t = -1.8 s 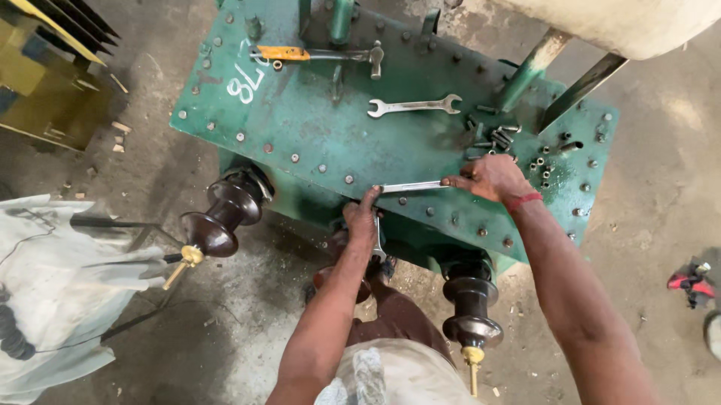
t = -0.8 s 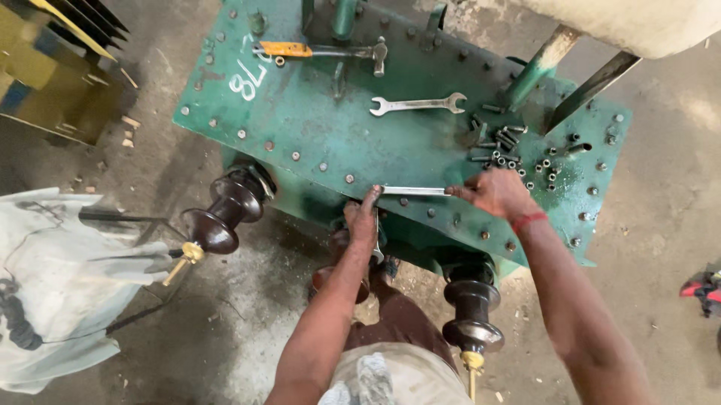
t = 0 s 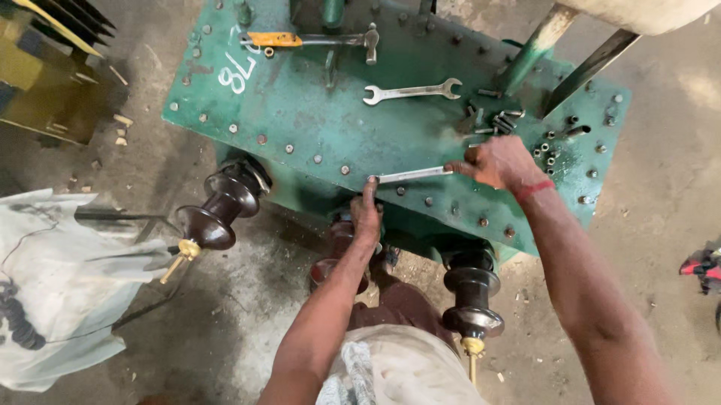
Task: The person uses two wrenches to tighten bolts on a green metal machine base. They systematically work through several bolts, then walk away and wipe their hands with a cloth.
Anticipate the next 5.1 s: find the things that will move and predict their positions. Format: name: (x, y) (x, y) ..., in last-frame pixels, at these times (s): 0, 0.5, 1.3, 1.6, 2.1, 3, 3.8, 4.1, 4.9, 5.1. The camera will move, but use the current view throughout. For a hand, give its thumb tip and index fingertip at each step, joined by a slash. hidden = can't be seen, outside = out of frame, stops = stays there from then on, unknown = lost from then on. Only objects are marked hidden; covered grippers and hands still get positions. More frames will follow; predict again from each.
silver ring wrench: (434, 171) (443, 176) (464, 186) (365, 227) (341, 177) (354, 166) stops
silver open-end wrench: (377, 231) (377, 228) (387, 246) (377, 238) (328, 217) (334, 212) stops
left hand: (370, 177)/(377, 197) (369, 175)/(375, 189) (378, 204)/(387, 212) (375, 196)/(375, 202) (362, 174)/(346, 174) (372, 181)/(346, 174) stops
right hand: (449, 170)/(477, 172) (438, 192)/(478, 183) (457, 229)/(455, 230) (438, 211)/(446, 213) (422, 203)/(420, 200) (383, 185)/(378, 179) (382, 184)/(377, 179) (383, 186)/(379, 179) (380, 185)/(376, 181) (378, 187)/(370, 183)

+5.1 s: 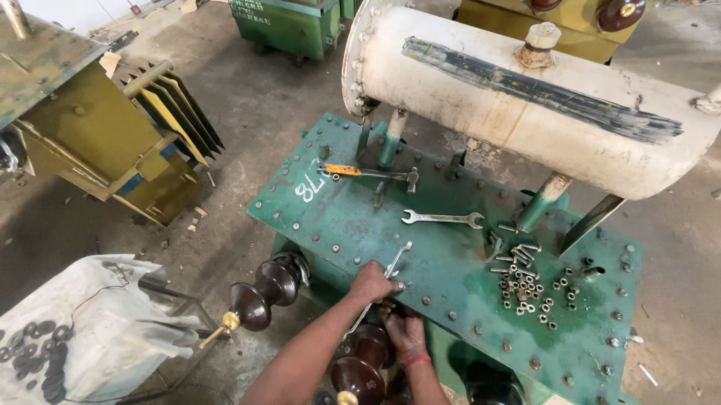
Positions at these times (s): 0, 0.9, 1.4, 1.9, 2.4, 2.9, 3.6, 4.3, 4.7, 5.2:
silver ring wrench: (388, 271) (387, 273) (388, 272) (387, 275) (416, 325) (446, 308) (411, 331) (402, 329) (455, 300) (421, 320)
silver open-end wrench: (366, 308) (366, 311) (367, 311) (370, 314) (394, 339) (399, 336) (404, 337) (407, 331) (407, 340) (411, 336)
left hand: (403, 289)/(383, 279) (402, 287)/(382, 283) (402, 286)/(384, 283) (404, 289)/(388, 281) (389, 296)/(398, 304) (399, 303)/(405, 301) (404, 303)/(406, 301) stops
right hand: (407, 295)/(400, 291) (407, 299)/(397, 294) (406, 295)/(397, 288) (399, 294)/(392, 296) (413, 344)/(409, 345) (436, 299)/(447, 312) (414, 331)/(411, 335) (404, 321)/(403, 320) (420, 292)/(436, 297) (406, 297)/(409, 293)

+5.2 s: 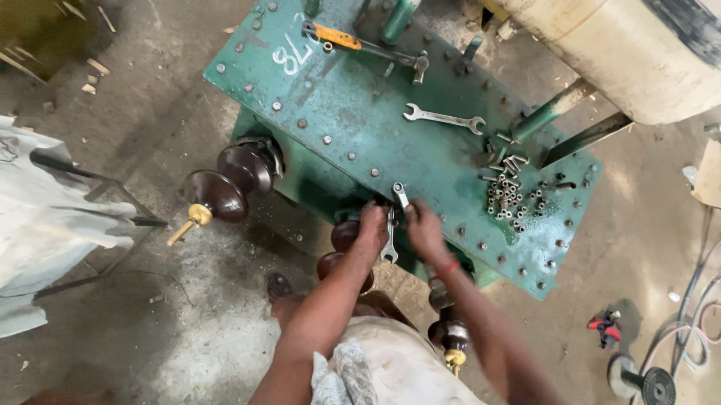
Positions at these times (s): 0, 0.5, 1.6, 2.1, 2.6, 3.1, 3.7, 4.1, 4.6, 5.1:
silver ring wrench: (415, 220) (455, 179) (453, 209) (406, 230) (457, 180) (437, 224) (425, 231) (456, 206) (458, 185) (441, 221)
left hand: (388, 202)/(388, 195) (390, 200)/(392, 196) (389, 205)/(391, 203) (390, 209)/(392, 205) (391, 207)/(393, 202) (388, 207)/(392, 199) (394, 216)/(393, 208) (394, 207)/(391, 199) (384, 197)/(388, 199) (387, 191)/(394, 190)
right hand: (403, 198)/(404, 194) (417, 184)/(423, 187) (412, 194)/(419, 202) (402, 205)/(405, 206) (415, 186)/(422, 188) (409, 200)/(412, 205) (409, 207)/(407, 216) (413, 188)/(416, 190) (423, 179)/(428, 182) (412, 198)/(415, 202)

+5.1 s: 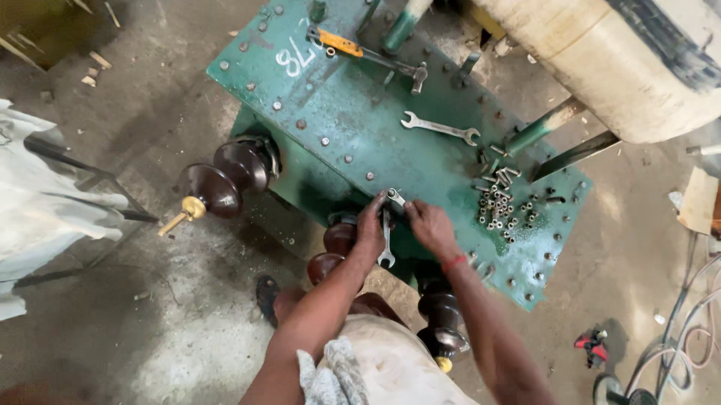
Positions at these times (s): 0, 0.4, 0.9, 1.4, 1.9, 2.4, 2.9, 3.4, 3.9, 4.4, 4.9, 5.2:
silver ring wrench: (430, 228) (410, 235) (442, 208) (444, 205) (440, 192) (423, 240) (442, 204) (398, 246) (440, 229) (443, 204) (440, 213) (433, 225)
silver open-end wrench: (386, 237) (387, 244) (381, 237) (381, 233) (378, 245) (372, 244) (380, 244) (398, 248) (376, 252) (370, 240) (385, 238) (384, 242)
left hand: (378, 197)/(385, 196) (383, 199)/(384, 200) (390, 198)/(390, 204) (386, 195)/(385, 202) (388, 190)/(380, 207) (383, 193)/(379, 207) (391, 190)/(392, 212) (378, 199)/(386, 225) (382, 219)/(385, 208) (369, 209)/(371, 206) (378, 213)/(373, 199) (379, 214)/(374, 201)
right hand: (403, 204)/(405, 209) (401, 205)/(400, 211) (413, 201)/(415, 209) (405, 196)/(411, 200) (450, 190)/(476, 195) (437, 251)/(438, 257) (457, 204)/(473, 213) (399, 280)/(411, 286) (454, 245)/(459, 256) (460, 209)/(474, 217) (453, 219)/(462, 224) (450, 233)/(453, 238)

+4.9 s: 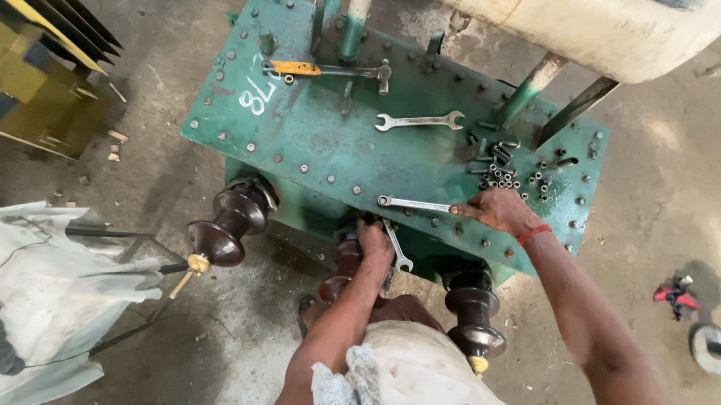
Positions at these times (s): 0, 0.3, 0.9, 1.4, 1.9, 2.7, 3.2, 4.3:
silver ring wrench: (439, 208) (435, 222) (435, 226) (437, 219) (434, 233) (398, 247) (432, 213) (442, 205)
right hand: (453, 213)/(468, 213) (452, 228)/(461, 230) (458, 243)/(469, 258) (455, 224)/(465, 230) (455, 239)/(466, 248) (407, 280)/(407, 297) (450, 216)/(465, 220) (459, 205)/(468, 203)

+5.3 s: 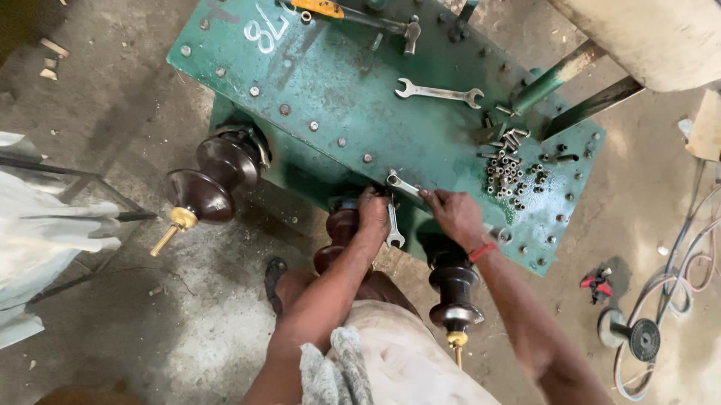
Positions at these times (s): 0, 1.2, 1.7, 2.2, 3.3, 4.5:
silver ring wrench: (446, 207) (443, 204) (450, 204) (454, 188) (438, 215) (451, 214)
left hand: (392, 200)/(391, 185) (390, 200)/(388, 188) (391, 202)/(391, 190) (392, 199)/(389, 186) (386, 203)/(387, 192) (379, 188)/(382, 189)
right hand: (426, 196)/(433, 208) (427, 193)/(430, 198) (430, 192)/(433, 196) (433, 184)/(437, 188) (424, 205)/(427, 213) (429, 201)/(432, 211)

